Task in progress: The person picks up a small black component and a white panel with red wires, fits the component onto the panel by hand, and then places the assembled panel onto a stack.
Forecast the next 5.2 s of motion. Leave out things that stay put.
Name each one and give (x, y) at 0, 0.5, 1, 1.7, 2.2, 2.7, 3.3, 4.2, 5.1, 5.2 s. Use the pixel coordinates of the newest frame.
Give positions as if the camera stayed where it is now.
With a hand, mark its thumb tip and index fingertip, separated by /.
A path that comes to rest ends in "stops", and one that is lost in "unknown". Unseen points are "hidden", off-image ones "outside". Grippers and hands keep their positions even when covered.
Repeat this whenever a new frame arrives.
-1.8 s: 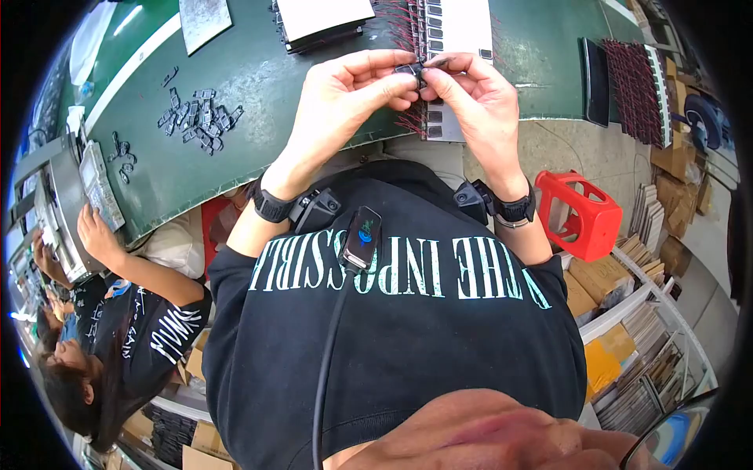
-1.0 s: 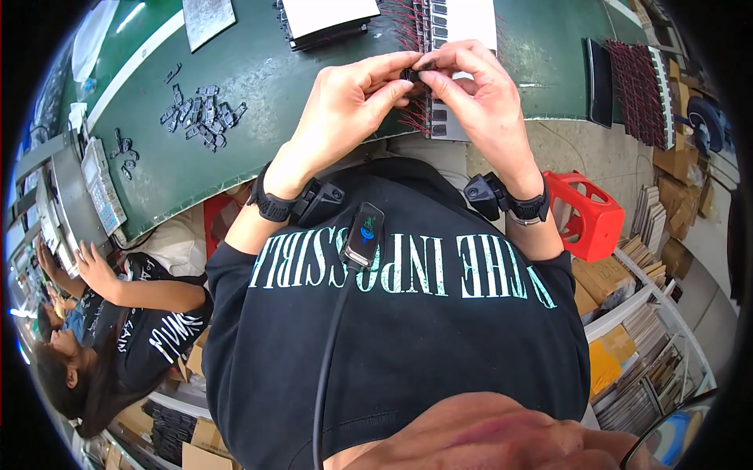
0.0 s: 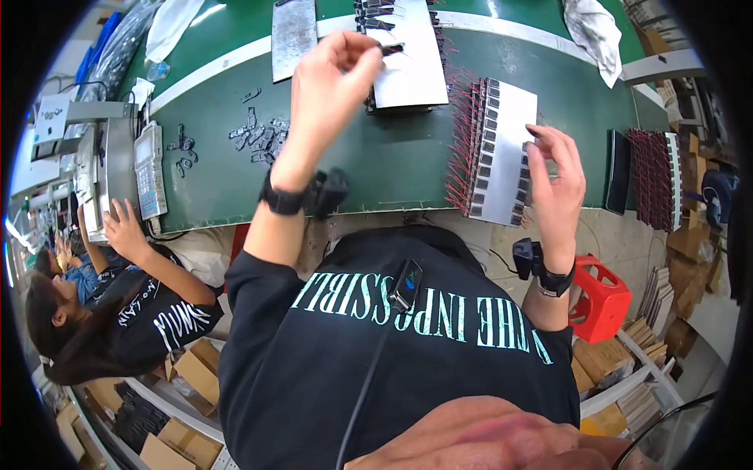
small black wired component: (391, 49) (383, 31) hidden hidden hidden hidden hidden hidden hidden hidden
small black wired component: (527, 147) (528, 141) (525, 145) (532, 146) (513, 173) (479, 151) (472, 155) (480, 164) (472, 162) (472, 163)
black plastic housing: hidden hidden hidden (306, 105) (332, 113) (469, 146) (464, 150) (470, 159) stops
left hand: (375, 54)/(372, 50) (377, 40)/(362, 29) (338, 32)/(324, 25) (297, 116)/(293, 105) (328, 120)/(337, 98) (466, 147)/(476, 136) (462, 155)/(475, 143) (468, 161)/(475, 153) (463, 160)/(466, 156) unknown
right hand: (529, 152)/(532, 129) (532, 150)/(531, 138) (529, 148)/(534, 140) (532, 155)/(533, 142) (521, 178)/(519, 160) (491, 162)/(488, 146) (483, 161)/(479, 148) (489, 174)/(490, 158) (482, 175)/(485, 159) (482, 175)/(484, 159)

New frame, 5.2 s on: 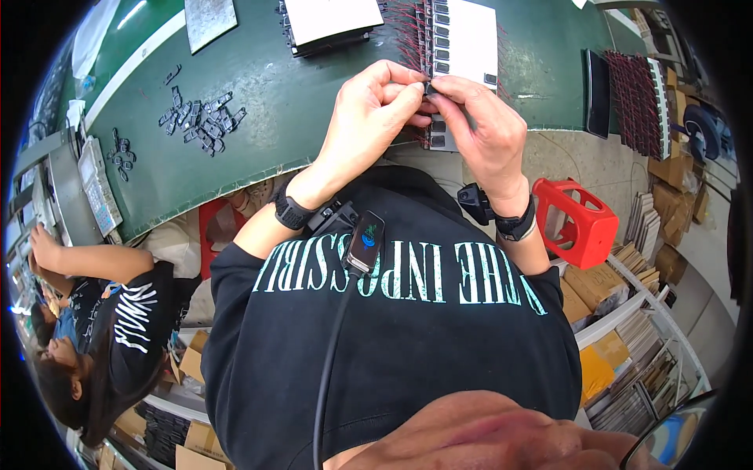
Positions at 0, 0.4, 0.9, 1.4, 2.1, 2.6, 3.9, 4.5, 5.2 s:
small black wired component: (429, 87) (435, 91) (436, 93) (421, 105) outside outside outside stops
black plastic housing: (426, 87) (432, 91) (429, 91) (411, 100) outside outside outside stops
small black wired component: hidden hidden hidden hidden (485, 88) (485, 78) (518, 84) (495, 99) (436, 88)
black plastic housing: hidden hidden hidden hidden hidden hidden hidden (266, 52) (429, 88)
right hand: (442, 99)/(441, 80) (446, 104)/(447, 86) (437, 100)/(439, 85) (436, 107)/(430, 85) (493, 100)/(491, 83) (489, 88)/(492, 71) (527, 89)/(525, 76) (500, 103)/(495, 88) (447, 95)/(446, 82)

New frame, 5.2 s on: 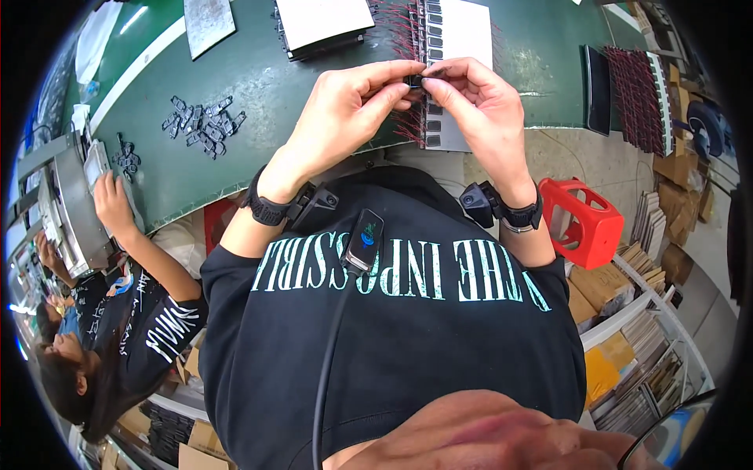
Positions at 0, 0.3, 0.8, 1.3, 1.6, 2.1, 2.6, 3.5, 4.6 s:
small black wired component: (418, 81) (418, 88) (416, 95) (414, 97) (412, 112) outside hidden hidden hidden
black plastic housing: (411, 81) (412, 88) (411, 95) (410, 98) (409, 113) outside hidden hidden hidden
small black wired component: hidden hidden hidden hidden hidden (483, 103) (484, 95) (461, 85) (421, 86)
black plastic housing: hidden hidden hidden hidden hidden hidden hidden (250, 84) (414, 86)
left hand: (400, 90)/(414, 67) (399, 91)/(414, 71) (401, 98)/(410, 82) (400, 95)/(412, 85) (396, 117)/(405, 104) outside outside (246, 94)/(238, 89) (410, 95)/(420, 69)
right hand: (430, 88)/(428, 73) (433, 86)/(431, 77) (423, 98)/(420, 81) (423, 100)/(420, 84) (418, 119)/(416, 98) (491, 111)/(488, 90) (488, 101)/(487, 89) (470, 92)/(464, 74) (436, 85)/(432, 74)

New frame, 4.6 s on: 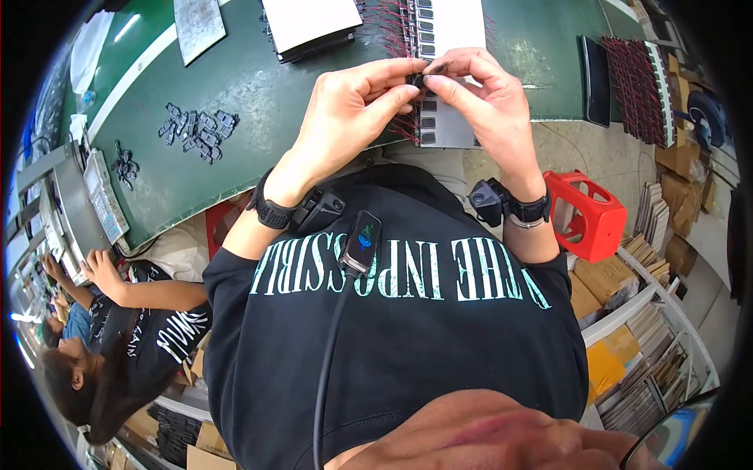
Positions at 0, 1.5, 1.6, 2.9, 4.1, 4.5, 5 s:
small black wired component: (420, 80) outside outside hidden hidden hidden hidden
black plastic housing: (413, 80) outside outside hidden hidden hidden hidden
small black wired component: hidden (477, 101) (477, 101) (488, 106) (398, 56) (403, 63) (407, 68)
black plastic housing: hidden hidden hidden (235, 120) (393, 56) (398, 62) (402, 67)
left hand: (410, 89)/(418, 63) (330, 7)/outside outside (226, 124)/(230, 108) (380, 58)/(392, 44) (386, 62)/(398, 49) (391, 68)/(405, 55)
right hand: (435, 79)/(430, 69) (481, 98)/(479, 79) (484, 106)/(482, 87) (490, 116)/(491, 102) (413, 65)/(411, 50) (416, 64)/(412, 57) (416, 70)/(417, 50)

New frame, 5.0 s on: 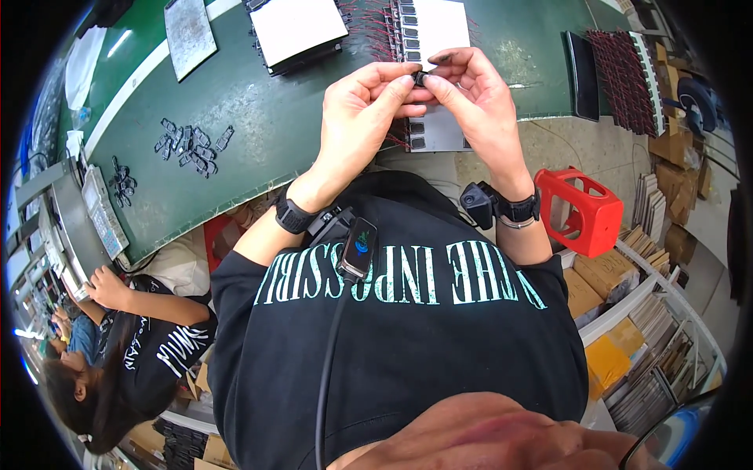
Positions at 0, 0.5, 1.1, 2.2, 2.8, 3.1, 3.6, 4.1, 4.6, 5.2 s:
small black wired component: (422, 79) (417, 83) (436, 87) hidden hidden hidden hidden hidden hidden hidden
small black wired component: hidden hidden hidden (481, 127) (400, 109) (405, 80) (422, 90) (433, 97) stops
black plastic housing: hidden hidden hidden hidden (356, 94) (396, 79) (416, 89) (427, 96) stops
left hand: (407, 79)/(418, 66) (404, 88)/(407, 75) (407, 92)/(407, 74) (196, 87)/(192, 78) (338, 110)/(342, 90) (392, 94)/(403, 72) (415, 97)/(422, 73) (423, 103)/(428, 83) (426, 97)/(434, 82) (425, 100)/(435, 85)
right hand: (430, 80)/(430, 61) (424, 87)/(421, 69) (445, 105)/(444, 82) (483, 132)/(485, 120) (420, 108)/(409, 87) (418, 87)/(412, 73) (438, 91)/(435, 77) (443, 100)/(437, 85) (449, 103)/(443, 84) (451, 107)/(445, 91)

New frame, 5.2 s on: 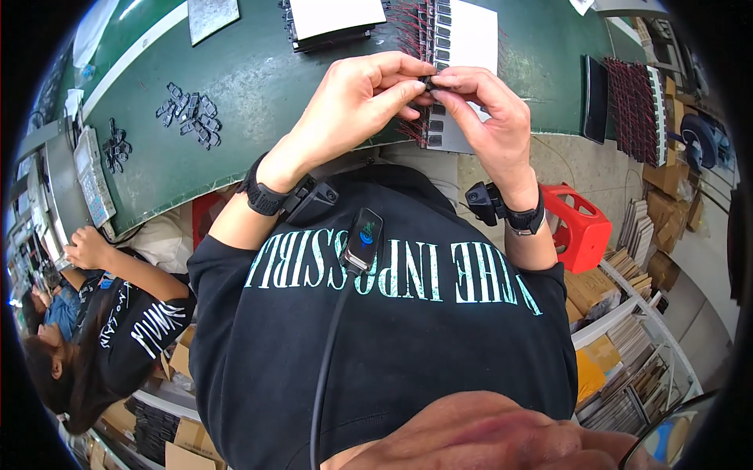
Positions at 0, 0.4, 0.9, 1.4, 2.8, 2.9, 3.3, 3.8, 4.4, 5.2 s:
small black wired component: (431, 83) (431, 79) outside outside hidden hidden hidden hidden hidden hidden
black plastic housing: (425, 82) (426, 79) outside outside hidden hidden hidden hidden hidden hidden
small black wired component: hidden hidden (474, 98) (472, 97) (482, 91) (472, 93) (423, 61) (418, 67) (426, 66) (461, 94)
black plastic housing: hidden hidden hidden hidden (262, 60) (312, 85) (416, 59) (412, 66) (419, 66) (453, 91)
left hand: (418, 84)/(430, 71) (416, 82)/(419, 76) outside outside (266, 66)/(268, 56) (302, 69)/(309, 54) (408, 55)/(423, 45) (405, 63)/(424, 51) (413, 77)/(421, 49) (445, 91)/(454, 73)
right hand: (444, 94)/(439, 78) (436, 89)/(435, 77) (477, 106)/(478, 82) (475, 108)/(470, 91) (489, 97)/(484, 78) (477, 100)/(471, 80) (436, 74)/(433, 54) (433, 73)/(430, 57) (436, 75)/(439, 55) (474, 93)/(469, 85)

